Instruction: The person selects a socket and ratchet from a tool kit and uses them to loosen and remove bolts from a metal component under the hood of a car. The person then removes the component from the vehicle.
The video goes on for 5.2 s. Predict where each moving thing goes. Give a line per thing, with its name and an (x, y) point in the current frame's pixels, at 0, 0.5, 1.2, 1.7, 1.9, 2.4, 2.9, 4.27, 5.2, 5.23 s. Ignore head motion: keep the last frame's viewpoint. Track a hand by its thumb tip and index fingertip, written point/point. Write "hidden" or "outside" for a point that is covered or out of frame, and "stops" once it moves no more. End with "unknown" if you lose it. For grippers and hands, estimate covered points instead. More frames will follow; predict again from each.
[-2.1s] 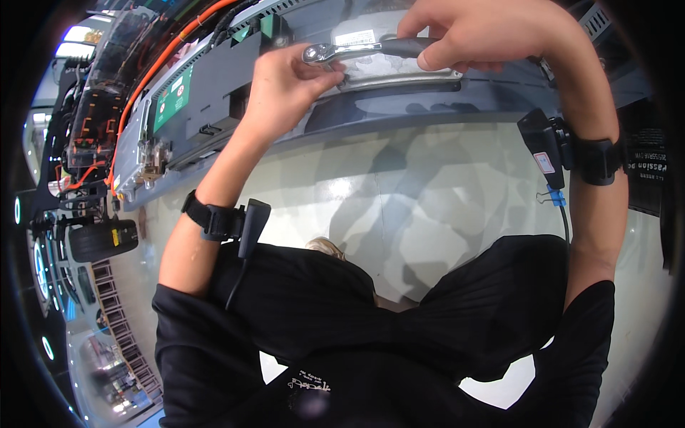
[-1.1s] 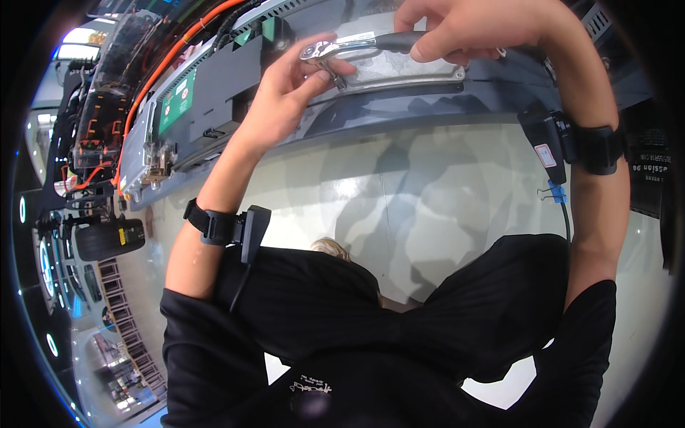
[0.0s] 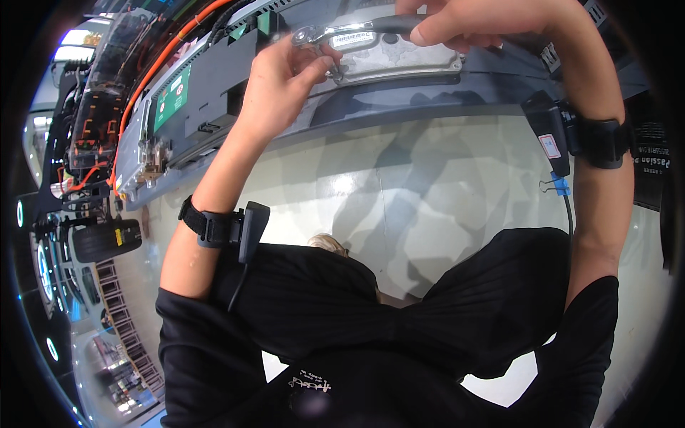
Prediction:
ratchet wrench with black handle and socket: (366, 27) (389, 8) outside outside outside (357, 14) (321, 31) outside (364, 14) (364, 15)
left hand: (327, 62)/(330, 53) (337, 80)/(334, 69) (308, 65)/(309, 52) outside outside outside outside outside/(349, 4) (335, 15)/(335, 1) (335, 14)/(334, 1)
right hand: (431, 41)/(432, 27) outside outside outside/(428, 0) outside/(392, 7) (349, 37)/(367, 47) (296, 62)/(302, 66) outside (365, 40)/(377, 37) (366, 40)/(377, 37)

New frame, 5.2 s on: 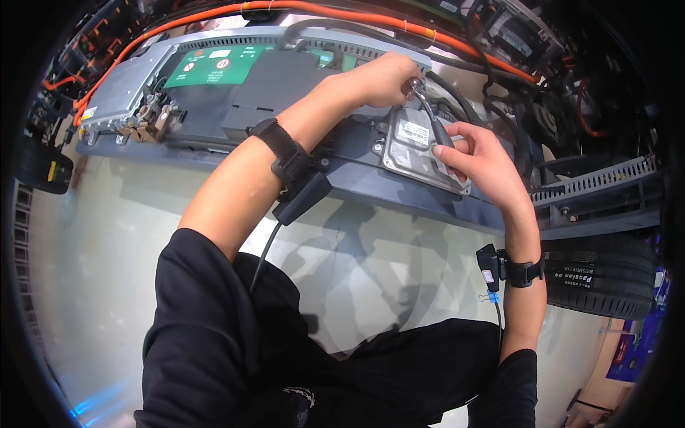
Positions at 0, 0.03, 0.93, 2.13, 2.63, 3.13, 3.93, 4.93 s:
ratchet wrench with black handle and socket: (435, 120) (434, 121) (437, 119) (429, 118) (442, 116) (514, 105) (495, 154) (460, 132)
left hand: (404, 99)/(411, 87) (405, 98)/(410, 87) (406, 98)/(413, 89) (411, 100)/(405, 88) (409, 99)/(404, 87) (411, 90)/(413, 78) (405, 107)/(404, 101) (401, 102)/(400, 96)
right hand: (436, 149)/(438, 147) (437, 150)/(439, 147) (431, 148)/(431, 151) (426, 138)/(419, 132) (444, 133)/(433, 128) (519, 118)/(507, 126) (491, 156)/(485, 167) (456, 122)/(430, 120)

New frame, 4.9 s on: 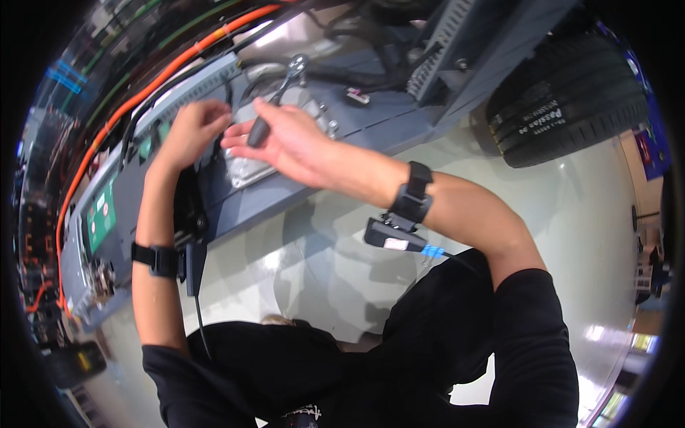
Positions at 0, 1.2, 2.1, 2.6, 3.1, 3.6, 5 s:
ratchet wrench with black handle and socket: (276, 98) (305, 92) (343, 100) (335, 113) (303, 111) (319, 116) (339, 84)
left hand: (225, 119)/(225, 112) (232, 128)/(232, 118) (271, 105)/(276, 92) (314, 98)/(316, 93) (305, 89)/(312, 83) (308, 92)/(307, 89) (298, 79)/(318, 74)
right hand: (261, 97)/(243, 116) (293, 101)/(300, 121) (343, 103)/(345, 123) (326, 116)/(319, 131) (288, 125)/(288, 132) (309, 129)/(308, 136) (339, 79)/(320, 92)

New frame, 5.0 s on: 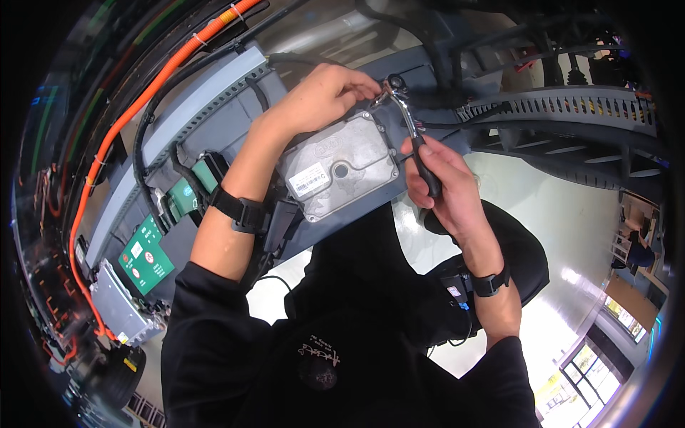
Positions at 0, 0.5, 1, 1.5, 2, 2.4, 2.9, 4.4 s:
ratchet wrench with black handle and socket: (413, 131) (391, 150) (398, 150) (386, 151) (373, 145) (379, 150) (387, 150) (390, 141)
left hand: (354, 96)/(376, 90) (366, 107)/(378, 106) (355, 101)/(381, 95) (360, 106)/(383, 105) (369, 115)/(376, 107) (373, 116)/(376, 108) (374, 114)/(368, 105) (370, 109)/(375, 100)
right hand: (424, 145)/(402, 152) (393, 168)/(380, 170) (394, 169)/(382, 173) (367, 163)/(364, 169) (354, 171)/(352, 163) (362, 176)/(358, 174) (374, 180)/(367, 172) (384, 167)/(374, 163)

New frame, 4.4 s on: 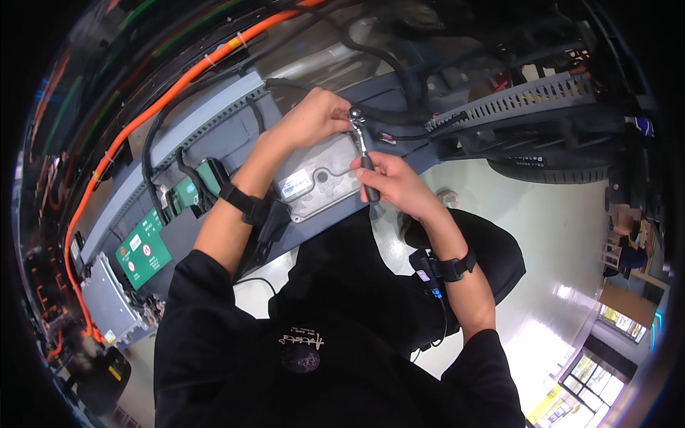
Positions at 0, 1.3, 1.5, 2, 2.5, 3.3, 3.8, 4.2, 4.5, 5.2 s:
ratchet wrench with black handle and socket: (364, 152) (370, 156) (373, 154) (376, 156) (378, 150) (372, 157) (377, 152) (376, 154) (378, 152) (387, 141)
left hand: (347, 127)/(352, 119) (350, 132)/(354, 125) (354, 130)/(356, 122) (353, 130)/(349, 123) (353, 136)/(351, 127) (344, 136)/(340, 127) (350, 131)/(352, 123) stops
right hand: (357, 172)/(351, 171) (368, 177)/(365, 172) (371, 173)/(368, 171) (373, 174)/(369, 170) (374, 170)/(369, 166) (373, 174)/(369, 171) (372, 171)/(368, 169) (372, 173)/(368, 170) (374, 172)/(370, 168) (385, 157)/(376, 155)

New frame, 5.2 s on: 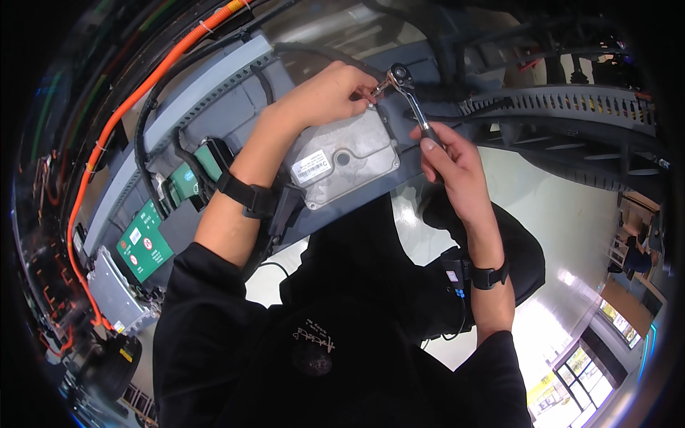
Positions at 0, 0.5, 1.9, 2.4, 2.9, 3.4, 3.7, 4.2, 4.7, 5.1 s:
ratchet wrench with black handle and socket: (423, 122) (435, 127) (335, 159) (318, 162) (312, 167) (290, 183) (283, 176) (309, 169) (314, 167) (287, 185)
left hand: (362, 101)/(375, 94) (371, 95)/(376, 86) (267, 122)/(275, 112) (280, 133)/(296, 121) (276, 135)/(300, 124) (281, 144)/(298, 132) (282, 143)/(295, 137) (285, 141)/(284, 131) (284, 146)/(289, 130) (277, 139)/(269, 134)
right hand: (421, 142)/(409, 138) (434, 143)/(420, 139) (345, 182)/(332, 177) (315, 189)/(310, 186) (308, 193)/(305, 187) (275, 208)/(279, 206) (255, 191)/(259, 196) (291, 192)/(296, 194) (301, 188)/(309, 195) (276, 214)/(278, 204)

